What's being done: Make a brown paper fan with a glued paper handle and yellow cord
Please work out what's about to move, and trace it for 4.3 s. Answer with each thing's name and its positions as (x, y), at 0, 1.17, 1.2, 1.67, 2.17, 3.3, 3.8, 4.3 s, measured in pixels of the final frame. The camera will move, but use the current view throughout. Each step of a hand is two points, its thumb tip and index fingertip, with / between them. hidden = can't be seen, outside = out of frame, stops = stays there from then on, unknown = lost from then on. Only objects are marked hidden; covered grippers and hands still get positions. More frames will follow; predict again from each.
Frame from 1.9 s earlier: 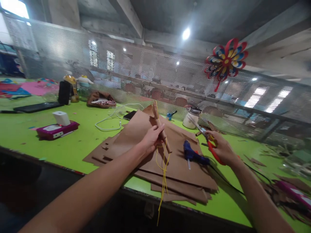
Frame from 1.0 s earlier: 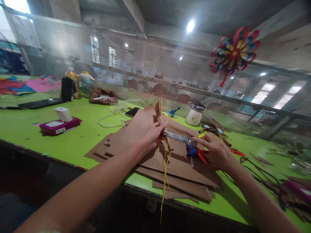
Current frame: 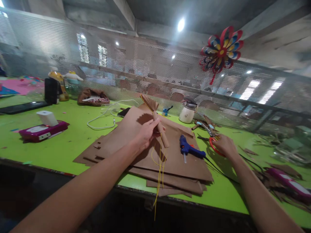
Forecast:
brown paper fan with yellow cord: (157, 121) (146, 125) (145, 125) (141, 121) (131, 125) (82, 115) (91, 123) (97, 128)
red and yellow handled scissors: (212, 136) (221, 149) stops
blue glue gun: (188, 149) (188, 149) (188, 149) (183, 150) (203, 156) (191, 149) stops
left hand: (159, 120)/(163, 121) (150, 126)/(148, 125) (149, 125)/(147, 124) (146, 124)/(143, 123) (134, 128)/(132, 129) (84, 122)/(87, 120) unknown
right hand: (213, 140)/(214, 136) (194, 140)/(191, 142) (194, 140)/(191, 142) (181, 142)/(179, 144) (175, 142)/(173, 143) (159, 160)/(154, 161) stops

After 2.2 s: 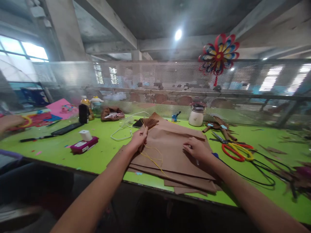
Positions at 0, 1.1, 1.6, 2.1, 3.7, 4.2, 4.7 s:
brown paper fan with yellow cord: (145, 133) (110, 129) (115, 134) (119, 138) stops
blue glue gun: (214, 155) (200, 149) stops
large creased brown paper sheet: (170, 149) (170, 149) (170, 149) (170, 149) (170, 149) (170, 149) (166, 142)
stack of brown paper sheets: (168, 176) (168, 176) (168, 176) (168, 176) (168, 176) (168, 176) (166, 167)
left hand: (148, 135)/(147, 136) (112, 135)/(113, 133) unknown
right hand: (185, 144)/(184, 146) (173, 161)/(169, 162) (173, 160)/(170, 163) (173, 160)/(170, 162) (185, 175)/(179, 167) (197, 173)/(187, 171) (198, 164)/(193, 166)

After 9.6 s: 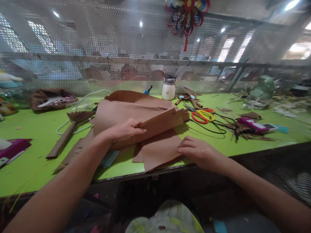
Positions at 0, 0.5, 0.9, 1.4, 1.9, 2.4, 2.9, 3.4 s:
blue glue gun: (173, 116) (173, 116) (173, 116) (173, 116) (173, 116) (174, 119) (173, 120) (190, 107)
large creased brown paper sheet: (128, 113) (130, 110) (131, 108) (135, 113) (137, 117) (141, 121) stops
stack of brown paper sheets: (153, 126) (154, 126) (153, 125) (153, 137) (151, 147) (143, 153) stops
small brown paper sheet: (163, 151) (159, 151) (160, 156) stops
left hand: (147, 131)/(144, 136) (148, 131)/(145, 136) (148, 132)/(147, 134) (148, 145)/(152, 132) (146, 149)/(155, 144) (138, 136)/(138, 137) (134, 134)/(130, 133) (137, 133)/(134, 132)
right hand: (185, 152)/(178, 154) (181, 154)/(175, 148) (182, 122)/(180, 119) (188, 134)/(184, 135) (198, 143)/(194, 148) (183, 126)/(180, 123) (182, 124)/(179, 122) (196, 114)/(195, 112)

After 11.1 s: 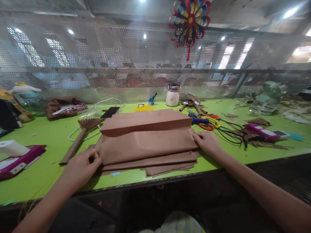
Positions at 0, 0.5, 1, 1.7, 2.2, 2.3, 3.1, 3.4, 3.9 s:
left hand: (100, 158)/(94, 164) (106, 149)/(99, 157) (106, 149)/(99, 158) (105, 149)/(102, 156) (103, 155)/(99, 160) (103, 156)/(97, 162) (103, 159)/(97, 166) (104, 158)/(100, 164) (105, 158)/(101, 163)
right hand: (194, 134)/(201, 143) (194, 138)/(199, 144) (194, 137)/(199, 144) (192, 137)/(196, 142) (194, 138)/(199, 144) (196, 140)/(201, 146) stops

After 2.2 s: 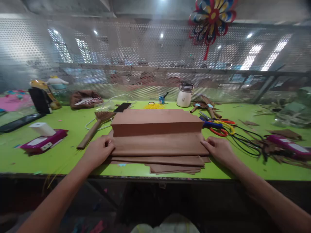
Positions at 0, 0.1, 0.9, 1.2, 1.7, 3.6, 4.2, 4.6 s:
large creased brown paper sheet: (157, 133) (157, 133) (155, 135) (154, 135) (154, 135) (153, 135) (151, 134) (154, 134)

